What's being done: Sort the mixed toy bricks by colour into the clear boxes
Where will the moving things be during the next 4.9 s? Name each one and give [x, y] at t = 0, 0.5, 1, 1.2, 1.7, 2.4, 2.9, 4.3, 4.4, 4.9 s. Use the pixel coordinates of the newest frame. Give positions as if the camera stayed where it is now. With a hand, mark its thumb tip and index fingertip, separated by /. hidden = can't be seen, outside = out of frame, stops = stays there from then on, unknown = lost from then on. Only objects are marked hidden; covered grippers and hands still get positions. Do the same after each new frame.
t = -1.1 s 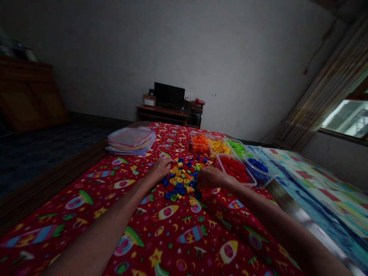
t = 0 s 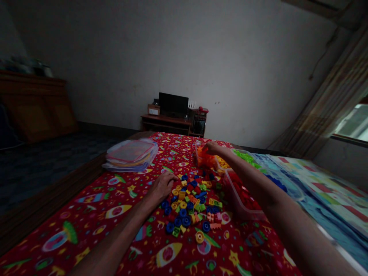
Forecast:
left hand: [172, 180]/[178, 182] [172, 180]/[178, 182] [172, 180]/[178, 182] [172, 180]/[178, 182] [174, 182]/[179, 182] [189, 190]/[191, 186] [205, 184]/[199, 175] [195, 187]/[198, 186] [195, 187]/[198, 186] [199, 188]/[198, 187]
right hand: [209, 152]/[204, 151] [199, 151]/[199, 148] [207, 150]/[200, 147] [212, 147]/[204, 143] [214, 177]/[205, 176] [202, 195]/[197, 190] [201, 189]/[196, 183] [213, 206]/[204, 203] [214, 202]/[205, 201] [216, 205]/[210, 203]

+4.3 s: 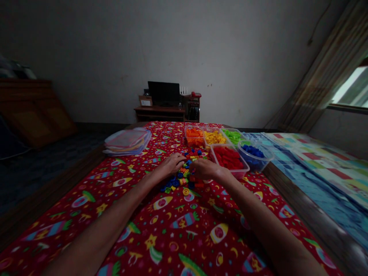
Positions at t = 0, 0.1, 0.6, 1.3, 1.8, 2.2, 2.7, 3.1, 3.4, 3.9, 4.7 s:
small bunch of red toy bricks: hidden hidden hidden [191, 153] [222, 157] hidden hidden hidden hidden hidden hidden
left hand: [183, 162]/[187, 161] [184, 161]/[187, 161] [187, 163]/[188, 162] [189, 161]/[187, 153] [178, 147]/[179, 149] [172, 154]/[173, 150] [173, 160]/[177, 156] [169, 165]/[172, 165] [177, 170]/[184, 169] [180, 166]/[179, 166] [178, 171]/[178, 171]
right hand: [196, 172]/[191, 172] [197, 170]/[192, 171] [198, 171]/[195, 171] [197, 161]/[192, 156] [219, 154]/[217, 153] [213, 151]/[208, 153] [195, 168]/[191, 168] [191, 164]/[190, 169] [187, 172]/[187, 173] [185, 165]/[185, 162] [184, 157]/[187, 159]

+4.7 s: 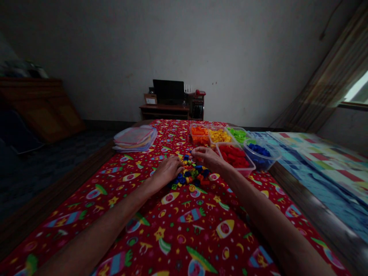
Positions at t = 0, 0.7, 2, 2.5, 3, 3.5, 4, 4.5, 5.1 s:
left hand: [183, 168]/[183, 168] [178, 159]/[177, 157] [159, 152]/[163, 153] [159, 153]/[163, 153] [160, 154]/[163, 154] [161, 154]/[164, 154] [177, 162]/[179, 155] [178, 163]/[183, 159] [176, 163]/[182, 159]
right hand: [191, 155]/[193, 156] [191, 156]/[188, 157] [220, 136]/[218, 134] [227, 127]/[223, 131] [204, 105]/[201, 110] [204, 123]/[200, 124] [206, 153]/[204, 159] [197, 158]/[191, 157] [198, 154]/[196, 153]

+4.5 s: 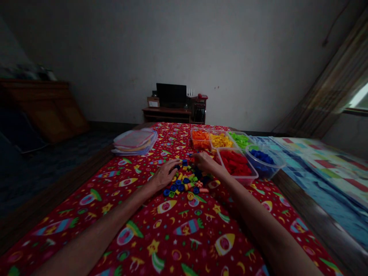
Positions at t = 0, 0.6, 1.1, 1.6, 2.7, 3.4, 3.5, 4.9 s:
red toy brick: [167, 185] [167, 185] [167, 185] [167, 185] [167, 185] [167, 185] [167, 185] [224, 148]
left hand: [178, 169]/[182, 164] [175, 168]/[182, 164] [174, 166]/[180, 162] [174, 166]/[180, 162] [174, 167]/[180, 163] [168, 167]/[172, 169] [167, 177]/[171, 177] [179, 165]/[181, 159]

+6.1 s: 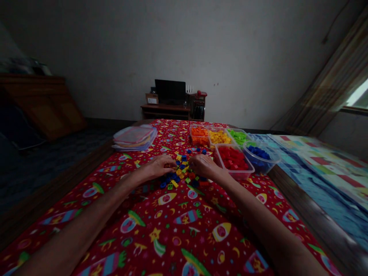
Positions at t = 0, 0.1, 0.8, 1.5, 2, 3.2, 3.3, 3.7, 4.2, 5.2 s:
small bunch of green toy bricks: hidden hidden hidden [189, 159] [183, 161] [218, 134] [230, 131] hidden hidden hidden
left hand: [175, 170]/[176, 169] [175, 171]/[178, 171] [175, 168]/[179, 168] [176, 163]/[179, 159] [182, 165]/[184, 157] [171, 169]/[172, 171] [172, 169]/[172, 172] [172, 166]/[172, 170] [168, 161]/[169, 160] [173, 174]/[172, 173]
right hand: [192, 167]/[190, 168] [192, 170]/[188, 169] [186, 171]/[185, 171] [189, 160]/[186, 160] [180, 162]/[184, 166] [216, 135]/[216, 138] [228, 133]/[227, 135] [244, 130]/[244, 131] [213, 135]/[209, 139] [192, 164]/[190, 165]

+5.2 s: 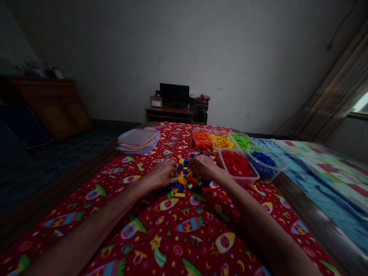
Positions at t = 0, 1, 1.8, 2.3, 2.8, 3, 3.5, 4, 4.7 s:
green toy brick: hidden [183, 167] [244, 136] hidden hidden hidden hidden hidden hidden
left hand: [176, 178]/[175, 177] [185, 172]/[185, 160] [174, 162]/[176, 163] [173, 163]/[176, 165] [175, 168]/[180, 167] [169, 171]/[174, 167] [167, 176]/[169, 175] [162, 179]/[166, 177] [169, 172]/[171, 167]
right hand: [195, 169]/[193, 170] [185, 173]/[181, 170] [243, 138]/[242, 137] [218, 140]/[215, 141] [197, 171]/[193, 173] [195, 175]/[192, 177] [198, 173]/[190, 169] [192, 171]/[191, 175] [188, 175]/[183, 168]

